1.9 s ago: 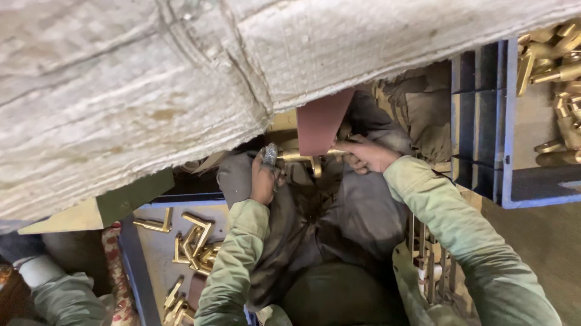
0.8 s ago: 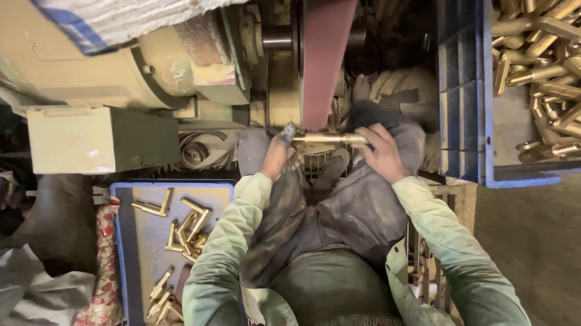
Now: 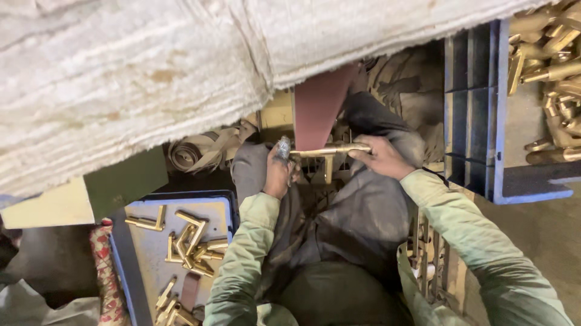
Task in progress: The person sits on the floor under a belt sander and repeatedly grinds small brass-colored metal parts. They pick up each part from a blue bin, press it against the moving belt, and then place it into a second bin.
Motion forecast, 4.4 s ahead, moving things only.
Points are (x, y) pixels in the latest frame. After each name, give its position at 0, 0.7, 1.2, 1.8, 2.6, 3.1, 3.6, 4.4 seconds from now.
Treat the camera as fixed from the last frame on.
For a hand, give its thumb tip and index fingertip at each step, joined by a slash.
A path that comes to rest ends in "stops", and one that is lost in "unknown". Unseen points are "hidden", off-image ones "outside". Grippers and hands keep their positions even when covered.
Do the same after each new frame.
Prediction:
L-shaped brass handle: (318, 156) (318, 158) (309, 154) (316, 156) (312, 160) (304, 155) (309, 160) (305, 153)
brass holding rod: (352, 148) (354, 152) (347, 153) (345, 150) (341, 150) (342, 155) (340, 152) (333, 153)
left hand: (286, 153)/(291, 143) (286, 159)/(286, 138) (276, 149)/(282, 143) (278, 152)/(280, 141) (275, 156)/(279, 147) (272, 150)/(277, 140) (274, 148)/(280, 147) (275, 160)/(277, 144)
right hand: (348, 153)/(350, 148) (350, 156)/(349, 158) (349, 159)/(350, 144) (344, 147)/(349, 160) (341, 153)/(342, 154) (344, 161)/(343, 146) (334, 153)/(335, 148) (334, 156)/(334, 148)

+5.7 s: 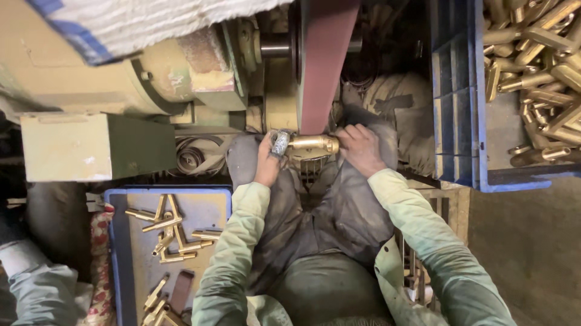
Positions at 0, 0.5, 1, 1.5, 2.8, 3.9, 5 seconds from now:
L-shaped brass handle: (310, 142) (314, 131) (312, 132) (311, 134) (324, 141) (313, 131) (312, 132)
left hand: (284, 141)/(287, 135) (283, 138)/(285, 135) (281, 139)/(284, 131) (281, 146)/(284, 133) (287, 128)/(297, 138) (285, 126)/(292, 133) (285, 143)/(287, 130)

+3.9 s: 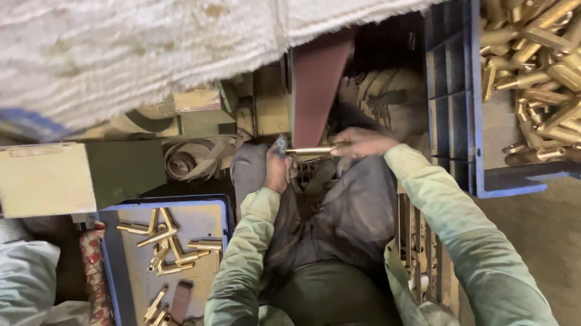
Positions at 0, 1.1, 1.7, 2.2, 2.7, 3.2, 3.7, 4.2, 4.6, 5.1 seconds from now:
L-shaped brass handle: (310, 150) (312, 156) (301, 166) (276, 189) (189, 240) (197, 235) (194, 243) (190, 252) stops
L-shaped brass handle: hidden hidden hidden hidden hidden hidden (538, 133) (375, 251) (284, 218) (274, 207)
brass holding rod: (340, 149) (337, 151) (341, 184) (335, 204) hidden hidden hidden hidden (327, 215) (320, 224)
left hand: (282, 141)/(289, 147) (283, 156)/(284, 143) (263, 166)/(269, 164) (299, 223)/(305, 216) (174, 228)/(186, 221) (197, 215)/(203, 208) (189, 209)/(198, 206) (340, 211)/(349, 203) (275, 216)/(275, 197) (265, 198)/(274, 188)
right hand: (332, 153)/(342, 156) (332, 156)/(334, 145) (339, 200)/(336, 186) (332, 210)/(342, 192) (499, 102)/(514, 100) (483, 100)/(500, 97) (515, 129)/(523, 120) (417, 281)/(405, 263) (327, 229)/(326, 202) (321, 232)/(314, 221)

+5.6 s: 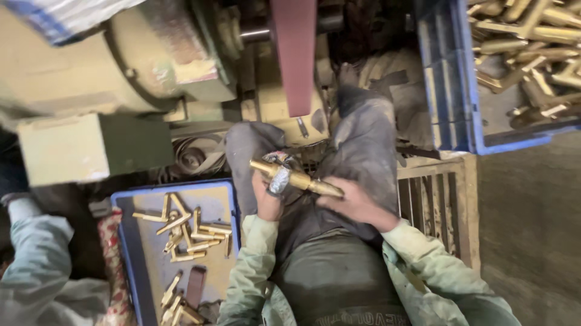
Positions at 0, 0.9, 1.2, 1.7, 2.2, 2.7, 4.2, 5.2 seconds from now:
L-shaped brass handle: (283, 175) (301, 150) (307, 127) (300, 127) (287, 126) (287, 125) (292, 128) (302, 124)
brass holding rod: (327, 188) (344, 147) (338, 116) (329, 114) (326, 119) (322, 117) (323, 120) (335, 115)
left hand: (285, 171)/(278, 156) (267, 151)/(275, 141) (274, 135)/(275, 121) (267, 126)/(273, 121) (258, 128)/(264, 125) (262, 125)/(268, 123) (263, 137)/(261, 122) (275, 124)/(283, 124)
right hand: (327, 196)/(324, 186) (342, 159)/(341, 142) (336, 118)/(337, 119) (325, 115)/(327, 114) (327, 129)/(325, 115) (320, 122)/(321, 110) (323, 126)/(323, 113) (335, 122)/(337, 109)

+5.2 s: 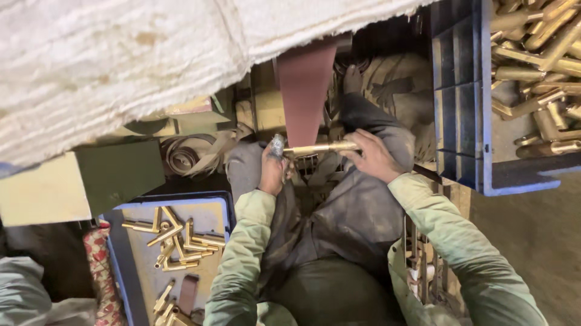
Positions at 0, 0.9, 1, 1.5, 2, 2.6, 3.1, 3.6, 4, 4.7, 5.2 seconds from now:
brass holding rod: (343, 146) (347, 138) (342, 141) (342, 148) (338, 139) (339, 146) (335, 145) (334, 147) (333, 146) (327, 152) (332, 142)
left hand: (278, 145)/(286, 146) (286, 150)/(284, 135) (281, 145)/(288, 140) (277, 149)/(281, 140) (280, 154)/(281, 137) (272, 146)/(277, 137) (270, 148)/(274, 140) (270, 146)/(275, 146) (265, 148)/(272, 146) (271, 158)/(274, 142) (274, 146)/(279, 138)
right hand: (342, 153)/(345, 140) (342, 132)/(352, 145) (343, 138)/(347, 148) (348, 153)/(347, 139) (335, 141)/(335, 138) (338, 152)/(340, 138) (333, 148)/(335, 141) (333, 156)/(335, 142) (327, 152)/(327, 143) (327, 156)/(327, 145) (333, 143)/(330, 130)

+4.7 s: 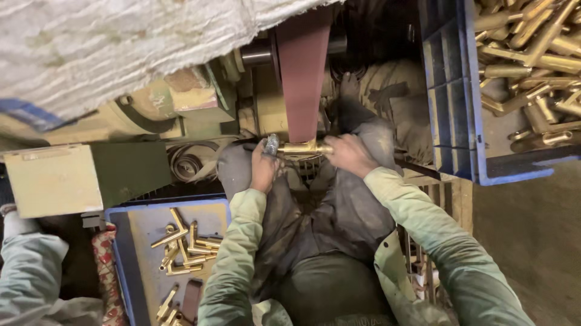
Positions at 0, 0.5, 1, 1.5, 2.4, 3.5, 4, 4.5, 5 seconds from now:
L-shaped brass handle: (300, 148) (306, 144) (304, 146) (303, 145) (301, 143) (300, 149) (312, 151) (306, 140) (307, 141)
brass holding rod: (327, 149) (331, 139) (334, 145) (327, 143) (330, 139) (338, 144) (333, 148) (333, 139) (337, 137)
left hand: (272, 154)/(275, 138) (275, 143)/(280, 136) (272, 153)/(277, 137) (272, 146)/(275, 139) (274, 148)/(278, 137) (270, 144)/(279, 141) (279, 141)/(290, 144) (278, 130)/(287, 139) (278, 133)/(286, 131)
right hand: (327, 152)/(327, 142) (332, 140)/(329, 128) (338, 148)/(335, 136) (332, 141)/(330, 135) (333, 142)/(323, 133) (327, 145)/(331, 156) (343, 154)/(334, 140) (330, 145)/(331, 132) (327, 143)/(334, 144)

